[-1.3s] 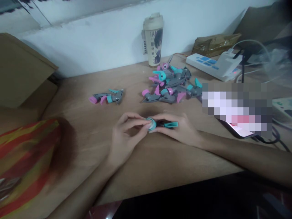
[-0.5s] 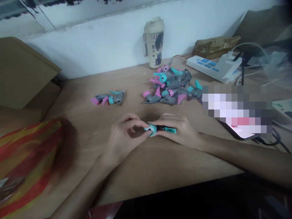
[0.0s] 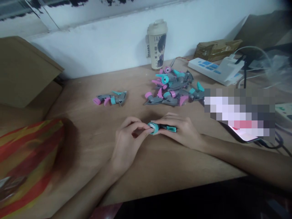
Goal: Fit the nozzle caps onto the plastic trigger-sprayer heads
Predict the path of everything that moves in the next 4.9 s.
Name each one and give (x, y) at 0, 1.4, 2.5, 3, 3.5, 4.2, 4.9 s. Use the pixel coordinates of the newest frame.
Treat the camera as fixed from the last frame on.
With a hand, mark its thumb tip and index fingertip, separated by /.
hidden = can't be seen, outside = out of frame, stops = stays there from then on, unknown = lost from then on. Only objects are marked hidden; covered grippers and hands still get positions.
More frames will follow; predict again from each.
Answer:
grey and teal trigger-sprayer head: (162, 128) (162, 126) (160, 128) (162, 126) (159, 132) (159, 130) (158, 133)
left hand: (150, 130)/(150, 131) (150, 130)/(155, 128) (154, 135)/(155, 128) (150, 130)/(151, 126) (155, 132)/(152, 127) (152, 128)/(153, 126) (155, 134)/(150, 128)
right hand: (158, 133)/(151, 125) (158, 132)/(152, 126) (158, 133)/(154, 128) (158, 131)/(153, 124) (157, 134)/(152, 131) (157, 134)/(151, 128) (155, 137)/(147, 129)

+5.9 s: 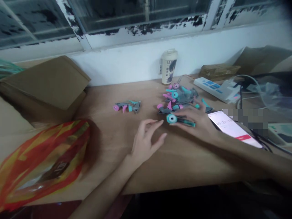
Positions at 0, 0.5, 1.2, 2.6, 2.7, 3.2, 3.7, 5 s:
grey and teal trigger-sprayer head: (180, 120) (181, 105) (182, 89) stops
grey and teal trigger-sprayer head: (135, 106) (133, 106) (161, 121) (176, 140) (176, 138) (176, 139) (177, 138) (177, 135)
small white round cap insert: (172, 119) hidden hidden (177, 89) stops
left hand: (162, 135)/(162, 124) (130, 113)/(129, 107) (164, 121)/(160, 119) (171, 141)/(170, 133) (171, 140)/(170, 133) (172, 141)/(170, 133) (173, 138)/(172, 132) (167, 132)/(168, 134)
right hand: (175, 123)/(173, 116) (170, 100)/(171, 88) (165, 132)/(162, 116) (174, 144)/(172, 137) (174, 144)/(172, 136) (175, 143)/(172, 137) (174, 142)/(174, 135) (171, 136)/(170, 129)

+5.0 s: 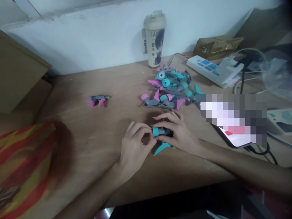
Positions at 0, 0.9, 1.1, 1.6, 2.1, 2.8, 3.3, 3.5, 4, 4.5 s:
grey and teal trigger-sprayer head: (163, 134) (165, 133) (163, 133) (160, 143) (161, 141) (162, 141) (162, 138) (162, 133) (168, 112) (171, 74)
small white round cap insert: hidden (147, 126) (146, 126) (154, 136) (157, 136) (156, 138) (158, 126) (159, 122) (161, 111) (166, 73)
left hand: (150, 133)/(152, 135) (146, 126)/(148, 122) (145, 126)/(148, 122) (153, 136)/(153, 134) (155, 138)/(156, 136) (150, 137)/(153, 139) (153, 138)/(155, 137) (152, 136)/(152, 133) (119, 113)/(117, 109) (95, 106)/(92, 101)
right hand: (156, 137)/(154, 128) (156, 139)/(155, 128) (158, 142)/(154, 126) (156, 152)/(152, 136) (156, 149)/(153, 132) (155, 147)/(152, 135) (155, 142)/(152, 131) (155, 137)/(153, 126) (162, 117)/(161, 104) (163, 78)/(161, 70)

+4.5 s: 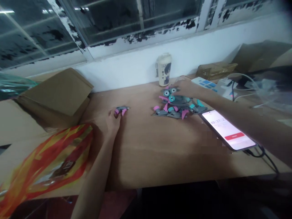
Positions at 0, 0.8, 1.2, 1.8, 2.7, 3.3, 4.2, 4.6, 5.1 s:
grey and pink trigger-sprayer head: (121, 110) (169, 129) (169, 134) (175, 132) (174, 134) (172, 131) (175, 129) stops
small white round cap insert: hidden (164, 125) (166, 128) (168, 133) (166, 133) (165, 129) hidden hidden (168, 128)
left hand: (120, 113)/(119, 109) (170, 128)/(167, 123) (164, 127)/(161, 131) (166, 131)/(166, 132) (167, 136)/(167, 132) (167, 132)/(163, 127) (167, 130)/(169, 128) (168, 131)/(171, 129) (167, 131)/(169, 130)
right hand: (172, 93)/(170, 88) (168, 145)/(165, 124) (173, 123)/(165, 132) (169, 140)/(167, 129) (173, 138)/(165, 132) (170, 133)/(166, 127) stops

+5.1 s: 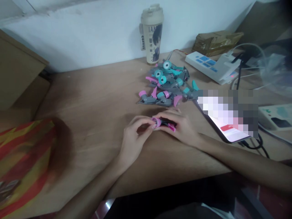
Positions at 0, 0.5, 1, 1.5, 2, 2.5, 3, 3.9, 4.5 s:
grey and pink trigger-sprayer head: (163, 123) (164, 124) (163, 124) (164, 127) (166, 117) (164, 124) stops
small white round cap insert: (155, 123) (155, 123) (156, 123) (154, 126) (144, 117) (154, 121) (155, 125) (155, 127) (156, 124)
left hand: (153, 126)/(156, 125) (154, 126)/(158, 123) (152, 124)/(155, 123) (155, 128)/(154, 128) (140, 119)/(142, 118) (151, 128)/(154, 123) (151, 126)/(155, 123) (153, 130)/(154, 128) (148, 125)/(155, 125)
right hand: (156, 128)/(154, 120) (158, 128)/(154, 120) (156, 130)/(155, 121) (157, 133)/(153, 123) (158, 125)/(156, 114) (157, 132)/(155, 120) (157, 135)/(155, 123) (157, 134)/(153, 124) (157, 131)/(156, 122)

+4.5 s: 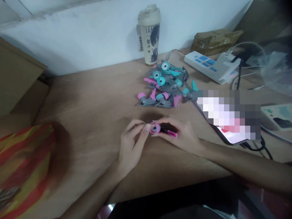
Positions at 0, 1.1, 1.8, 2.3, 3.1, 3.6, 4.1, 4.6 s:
grey and pink trigger-sprayer head: (162, 130) hidden (170, 71) (161, 71) hidden hidden hidden hidden
small white round cap insert: (155, 128) hidden (161, 66) hidden hidden hidden hidden hidden
pile of grey, teal and pink sprayer heads: (166, 88) (161, 88) (128, 100) (133, 98) (117, 101) (100, 100) (93, 100) (97, 105)
left hand: (147, 129)/(154, 129) (146, 97)/(136, 86) (108, 103)/(103, 96) (118, 100)/(111, 90) (148, 135)/(147, 116) (117, 115)/(111, 102) (120, 120)/(117, 110) (128, 125)/(128, 117)
right hand: (156, 134)/(155, 125) (169, 90)/(178, 68) (135, 88)/(141, 80) (155, 80)/(159, 67) unknown

